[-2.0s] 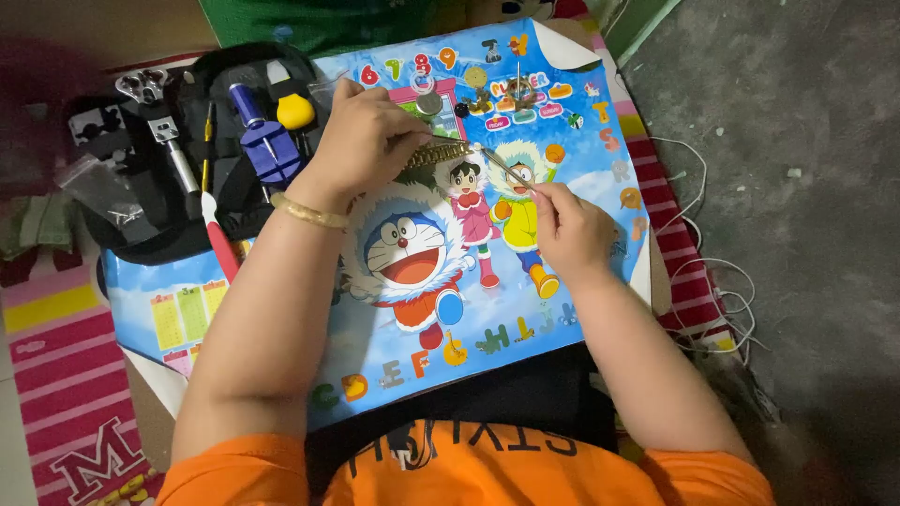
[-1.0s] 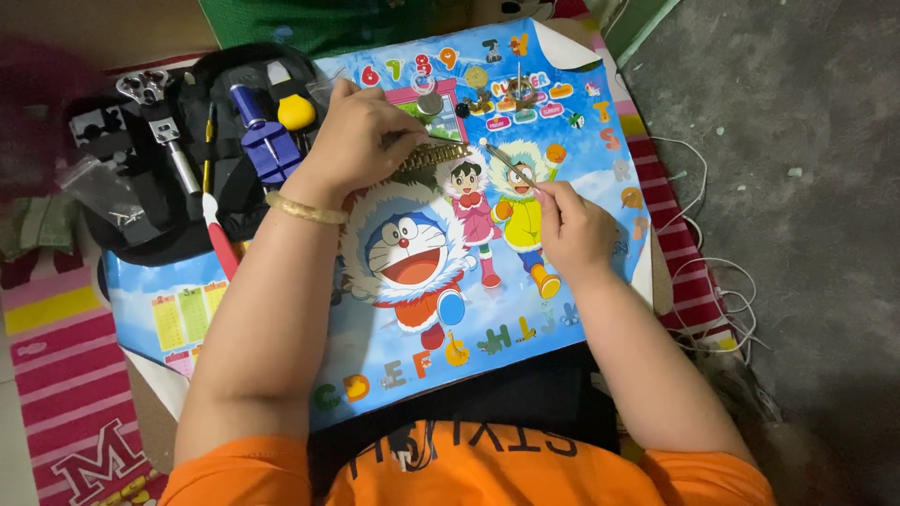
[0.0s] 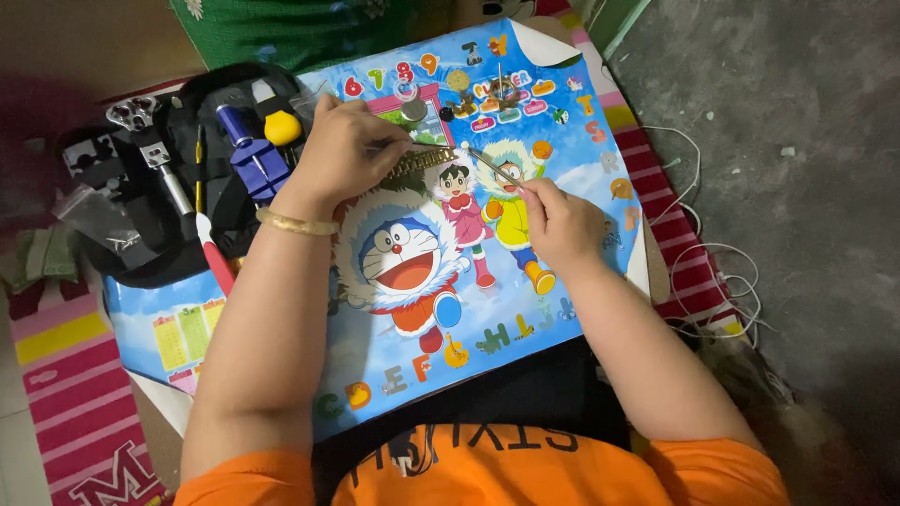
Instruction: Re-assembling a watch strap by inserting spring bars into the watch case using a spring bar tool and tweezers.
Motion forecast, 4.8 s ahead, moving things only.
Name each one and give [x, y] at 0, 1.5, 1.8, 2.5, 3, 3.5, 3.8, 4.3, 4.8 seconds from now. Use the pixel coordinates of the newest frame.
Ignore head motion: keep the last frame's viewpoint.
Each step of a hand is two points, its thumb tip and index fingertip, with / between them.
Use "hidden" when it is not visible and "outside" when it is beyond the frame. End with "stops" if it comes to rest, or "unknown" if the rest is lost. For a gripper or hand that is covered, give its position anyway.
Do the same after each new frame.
small metal watchmaker's hammer: [498, 170] [498, 173] [499, 175] [500, 176] [502, 176] [497, 175] [497, 176] [556, 152] [555, 142]
metal tweezers: [416, 145] [409, 144] [409, 136] [410, 139] [410, 140] [409, 144] [403, 131] [398, 130] [392, 167]
left hand: [408, 145]/[407, 146] [409, 145]/[411, 138] [411, 139]/[411, 132] [408, 140]/[411, 133] [408, 142]/[413, 135] [409, 145]/[413, 137] [404, 134]/[409, 126] [410, 135]/[411, 129] [425, 95]/[418, 99]
right hand: [528, 193]/[527, 189] [525, 190]/[523, 188] [524, 194]/[523, 188] [519, 197]/[523, 190] [518, 197]/[521, 189] [522, 195]/[519, 189] [525, 193]/[519, 188] [574, 172]/[567, 170] [573, 180]/[575, 181]

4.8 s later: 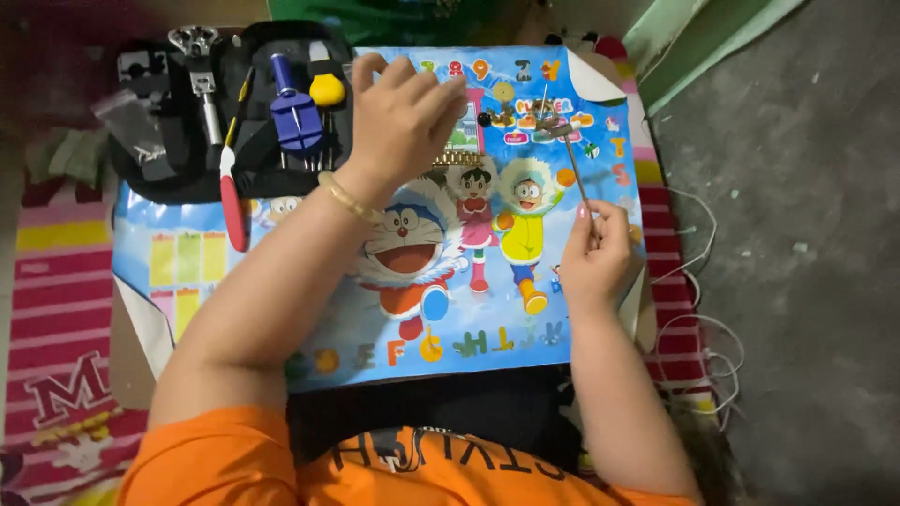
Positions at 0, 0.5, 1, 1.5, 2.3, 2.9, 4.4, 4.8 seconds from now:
small metal watchmaker's hammer: [575, 169] [543, 190] [595, 37] [576, 58] [552, 111] [547, 105] [572, 73] [557, 92]
metal tweezers: [415, 150] [396, 187] [422, 136] [429, 123] [421, 138] [422, 150] [437, 89] [453, 144]
left hand: [465, 89]/[457, 91] [410, 173]/[406, 176] [434, 127]/[426, 128] [430, 126]/[428, 123] [434, 132]/[430, 127] [438, 138]/[431, 140] [446, 75]/[445, 75] [459, 144]/[452, 141]
right hand: [583, 209]/[585, 212] [562, 234]/[550, 240] [615, 77]/[597, 76] [597, 83]/[584, 87] [578, 116]/[576, 118] [576, 111]/[574, 115] [590, 104]/[593, 118] [588, 110]/[583, 128]

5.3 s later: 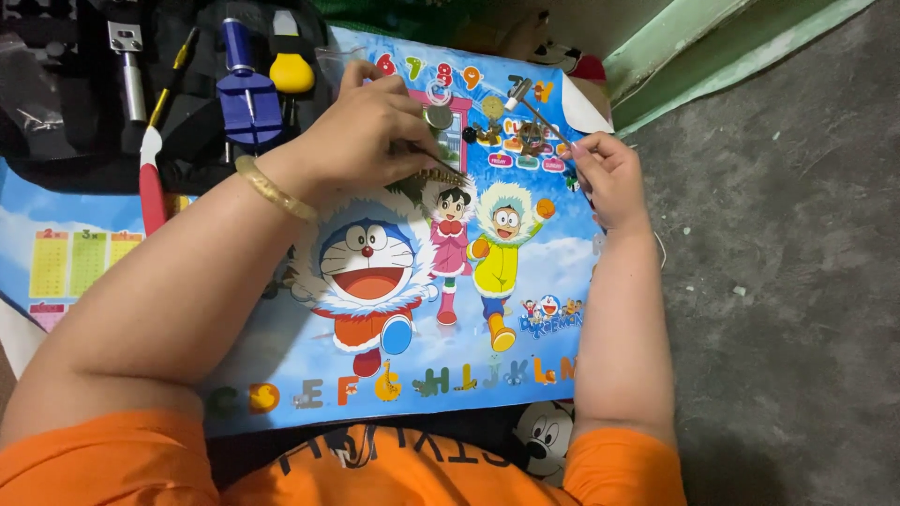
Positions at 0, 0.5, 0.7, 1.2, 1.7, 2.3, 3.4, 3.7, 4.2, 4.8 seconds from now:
small metal watchmaker's hammer: [546, 121] [548, 122] [546, 122] [546, 123] [538, 136] [535, 136] [533, 134] [535, 131] stops
metal tweezers: [433, 160] [433, 158] [431, 157] [425, 139] [436, 131] [438, 134] [431, 122] [432, 119] [442, 119] [441, 127]
small black round watch dial: [470, 135] [470, 135] [470, 135] [470, 135] [470, 135] [468, 130] [466, 112] [465, 111] [479, 106] [479, 106]
left hand: [434, 167]/[432, 158] [432, 170]/[430, 157] [430, 169]/[428, 158] [438, 145]/[434, 141] [441, 130]/[436, 119] [437, 135]/[432, 128] [430, 119]/[419, 120] [428, 121]/[421, 114] [443, 120]/[436, 111] [436, 125]/[428, 120]
right hand: [575, 145]/[569, 160] [577, 145]/[568, 156] [576, 146]/[568, 158] [574, 146]/[562, 157] [564, 156]/[560, 157] [563, 158]/[558, 154] [561, 157]/[556, 153] [563, 156]/[557, 151] stops

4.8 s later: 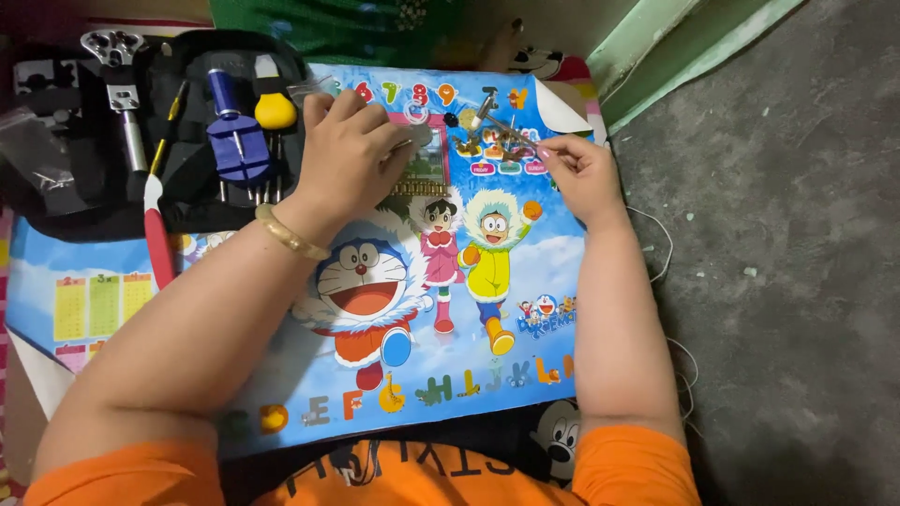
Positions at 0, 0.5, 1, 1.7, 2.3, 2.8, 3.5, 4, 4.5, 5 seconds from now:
metal tweezers: [415, 143] [421, 152] [423, 147] [433, 161] [436, 166] [431, 162] [437, 165] stops
left hand: [410, 142]/[402, 138] [424, 154]/[426, 140] [420, 144]/[423, 135] [434, 159]/[435, 152] [441, 166]/[436, 161] [433, 158]/[431, 150] [442, 168]/[441, 159] [440, 156]/[437, 157] [440, 155]/[438, 151] [434, 158]/[432, 157]

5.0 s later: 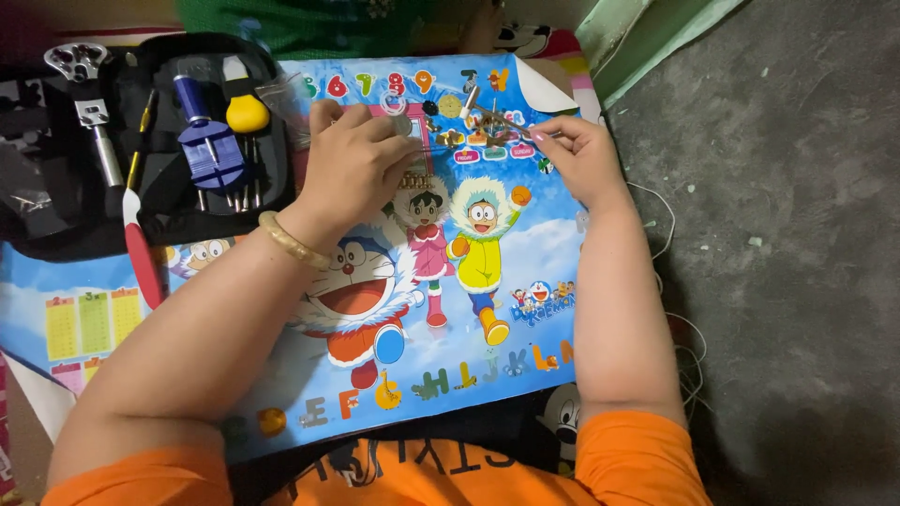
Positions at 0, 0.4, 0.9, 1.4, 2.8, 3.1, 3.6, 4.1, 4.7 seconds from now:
small metal watchmaker's hammer: [503, 119] [502, 122] [501, 129] [484, 145] [485, 212] [496, 194] [486, 197] stops
metal tweezers: [420, 150] [416, 143] [419, 178] [407, 164] [425, 181] stops
small metal watch part: [449, 138] [449, 138] [446, 178] [435, 163] [446, 184] stops
left hand: [415, 150]/[412, 150] [414, 140]/[411, 146] [413, 172]/[405, 179] [401, 156]/[397, 159] [420, 176]/[413, 178] stops
right hand: [539, 135]/[529, 133] [538, 136]/[529, 133] [538, 140]/[527, 134] [521, 149]/[511, 146] [498, 233]/[500, 238] [517, 226]/[508, 218] [513, 229]/[497, 204] stops

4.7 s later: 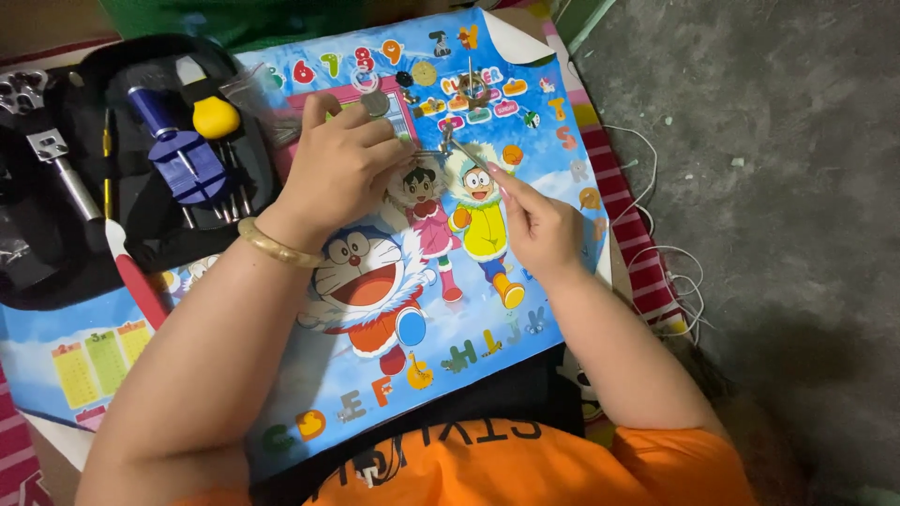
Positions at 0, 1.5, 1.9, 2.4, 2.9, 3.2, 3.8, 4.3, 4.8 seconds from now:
metal tweezers: [415, 153] [413, 153] [416, 152] [414, 152] [415, 152] [415, 155] [397, 151] [377, 138] [383, 142]
left hand: [409, 150]/[405, 150] [403, 150]/[403, 150] [402, 146]/[403, 148] [402, 149]/[404, 148] [401, 148]/[401, 151] [408, 150]/[404, 151] [377, 146]/[384, 154] [376, 141]/[370, 142] [371, 142]/[367, 140]

